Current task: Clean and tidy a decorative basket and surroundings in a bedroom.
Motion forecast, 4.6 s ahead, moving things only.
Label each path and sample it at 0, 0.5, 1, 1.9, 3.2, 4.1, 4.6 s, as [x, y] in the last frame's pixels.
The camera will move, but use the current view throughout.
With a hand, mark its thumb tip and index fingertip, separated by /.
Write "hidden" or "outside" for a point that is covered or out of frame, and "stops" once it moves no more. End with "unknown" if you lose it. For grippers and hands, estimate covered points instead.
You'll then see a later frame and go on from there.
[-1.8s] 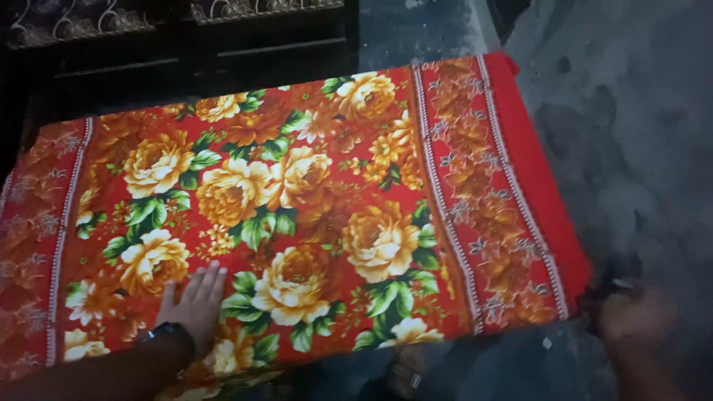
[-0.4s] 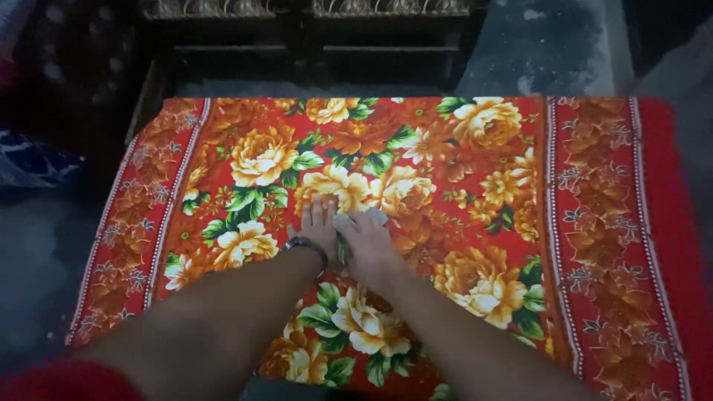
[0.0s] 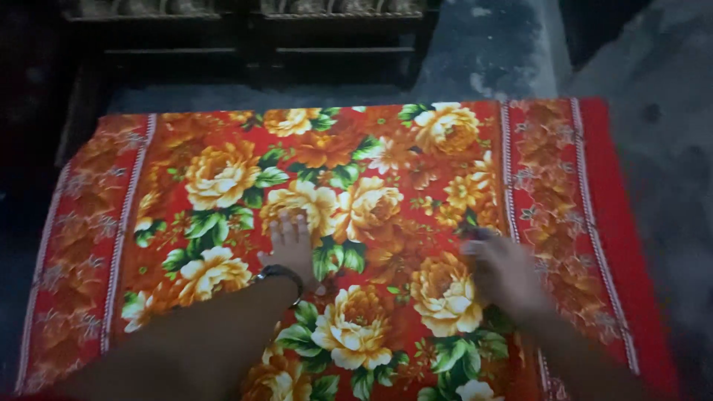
crumpled patterned cleaning rag: [477, 237] [578, 233] [360, 150] [339, 95] [607, 131] [573, 209] [662, 335]
left hand: [323, 295]/[302, 216] [327, 284]/[295, 213] [336, 220]/[318, 152] [337, 222]/[317, 156] [335, 220]/[317, 152] [356, 229]/[356, 202] [387, 355]/[389, 340]
right hand: [474, 253]/[470, 236] [569, 242]/[568, 236] [359, 185]/[342, 166] [344, 118]/[328, 100] [611, 115]/[607, 111] [571, 234]/[559, 211] [628, 332]/[641, 319]

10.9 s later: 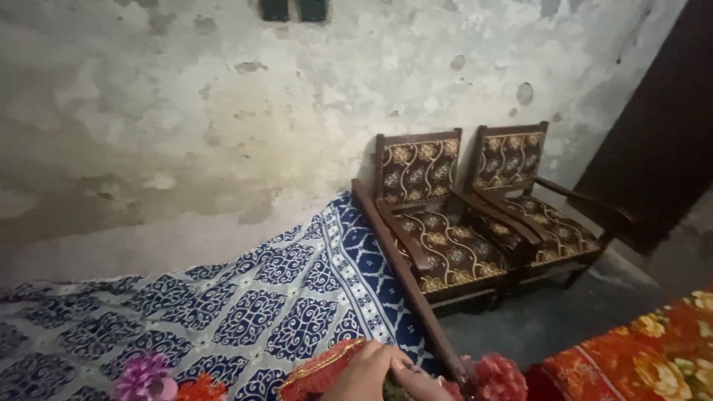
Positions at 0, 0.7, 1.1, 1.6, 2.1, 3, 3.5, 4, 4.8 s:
crumpled patterned cleaning rag: hidden hidden hidden outside [403, 393] [383, 374] [348, 355] stops
red woven basket with gold handles: [323, 371] [328, 367] [354, 381] [334, 373] [315, 322] [288, 303] [277, 312] [277, 290] [266, 287]
black glasses: hidden hidden hidden [325, 376] [318, 332] [293, 311] [280, 317] [273, 310] [335, 253]
small beaded trinket: hidden hidden hidden hidden [335, 354] [318, 329] [308, 336] [301, 322] [292, 303]
left hand: [406, 387]/[399, 368] [376, 362]/[373, 369] [331, 380]/[330, 372] [309, 346]/[309, 344] [269, 284]/[272, 296] [219, 276]/[236, 280] [203, 279]/[222, 287] [205, 264]/[224, 275] [198, 269]/[216, 273]

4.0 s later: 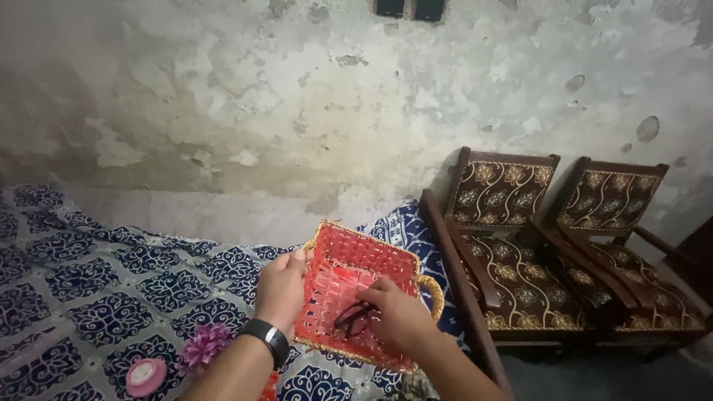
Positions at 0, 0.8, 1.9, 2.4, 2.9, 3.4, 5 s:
crumpled patterned cleaning rag: [416, 387] [416, 387] [416, 387] [416, 387] [416, 387] [416, 387] outside
red woven basket with gold handles: [359, 294] [345, 287] [333, 307] [335, 312] [329, 311] [331, 305] [324, 313]
black glasses: [356, 316] [432, 275] outside stops
small beaded trinket: [376, 333] [368, 310] [352, 325] [352, 314] [353, 304] hidden hidden
left hand: [297, 252]/[311, 266] [287, 254]/[301, 261] [288, 277]/[300, 281] [292, 278]/[304, 284] [288, 279]/[298, 286] [284, 277]/[293, 290] [277, 302]/[285, 309]
right hand: [375, 323]/[361, 296] [446, 266]/[440, 267] [395, 305]/[399, 300] [354, 342]/[366, 328] [351, 318]/[355, 322] [373, 282]/[366, 289] [399, 374]/[399, 378]

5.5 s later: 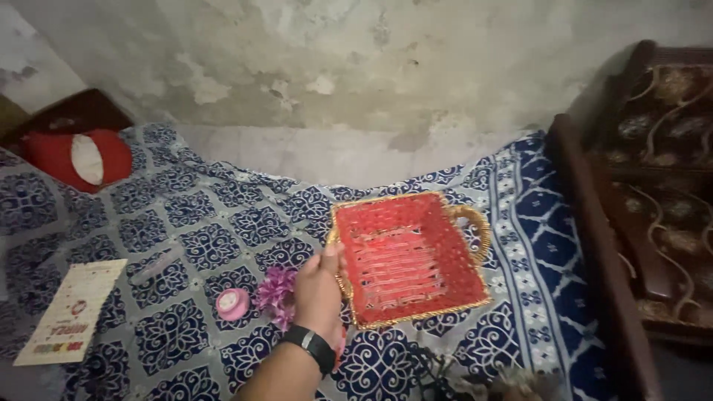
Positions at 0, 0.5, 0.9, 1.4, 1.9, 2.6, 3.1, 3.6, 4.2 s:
crumpled patterned cleaning rag: [514, 370] [553, 359] [595, 296] outside hidden hidden hidden hidden hidden
red woven basket with gold handles: [405, 258] [412, 232] [453, 198] [548, 232] outside hidden hidden hidden hidden
left hand: [328, 249]/[345, 250] [339, 222]/[356, 222] [353, 180]/[380, 182] [449, 134]/[428, 135] [642, 359]/[680, 203] unknown

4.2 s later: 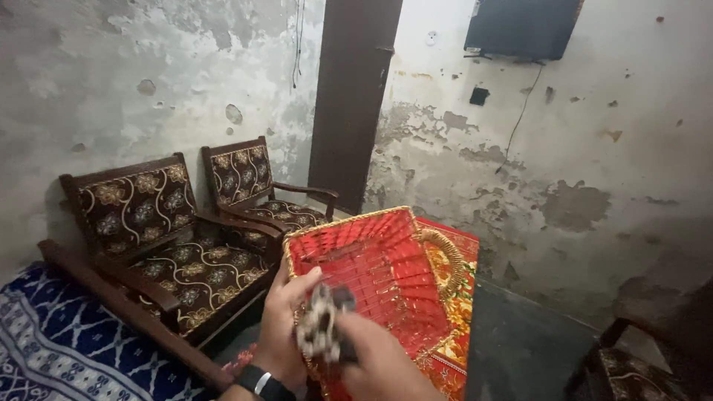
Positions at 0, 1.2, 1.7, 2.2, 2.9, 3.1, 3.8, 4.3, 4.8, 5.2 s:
crumpled patterned cleaning rag: [326, 323] [423, 243] [364, 263] [360, 272] [415, 277] [365, 279] [378, 321] [433, 285] [472, 266] [507, 288]
red woven basket with gold handles: [370, 290] [367, 301] [373, 292] [386, 299] [394, 301] [403, 301] [402, 299] [399, 311] [398, 313] [384, 295]
left hand: [313, 266]/[318, 250] [335, 291]/[309, 233] [326, 285]/[310, 225] [335, 285]/[317, 222] [341, 281]/[335, 224] [348, 289]/[331, 239] [344, 290]/[338, 237] [349, 298]/[354, 232] [352, 287]/[340, 225] [344, 285]/[320, 213]
right hand: [348, 354]/[321, 317] [431, 239]/[427, 234] [365, 271]/[356, 266] [351, 277]/[348, 274] [400, 308]/[415, 270] [360, 305]/[352, 264] [366, 339]/[366, 302] [427, 305]/[425, 265] [459, 281]/[478, 250] [503, 286]/[513, 277]

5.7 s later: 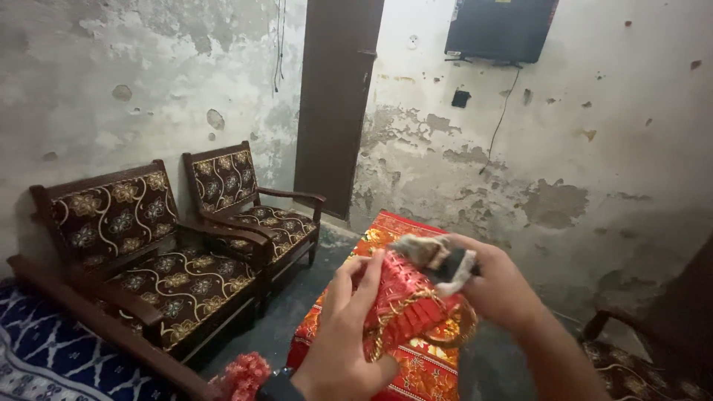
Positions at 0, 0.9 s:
crumpled patterned cleaning rag: [437, 260] [475, 262]
red woven basket with gold handles: [403, 303] [418, 307]
right hand: [439, 273]/[426, 252] [476, 273]/[473, 266]

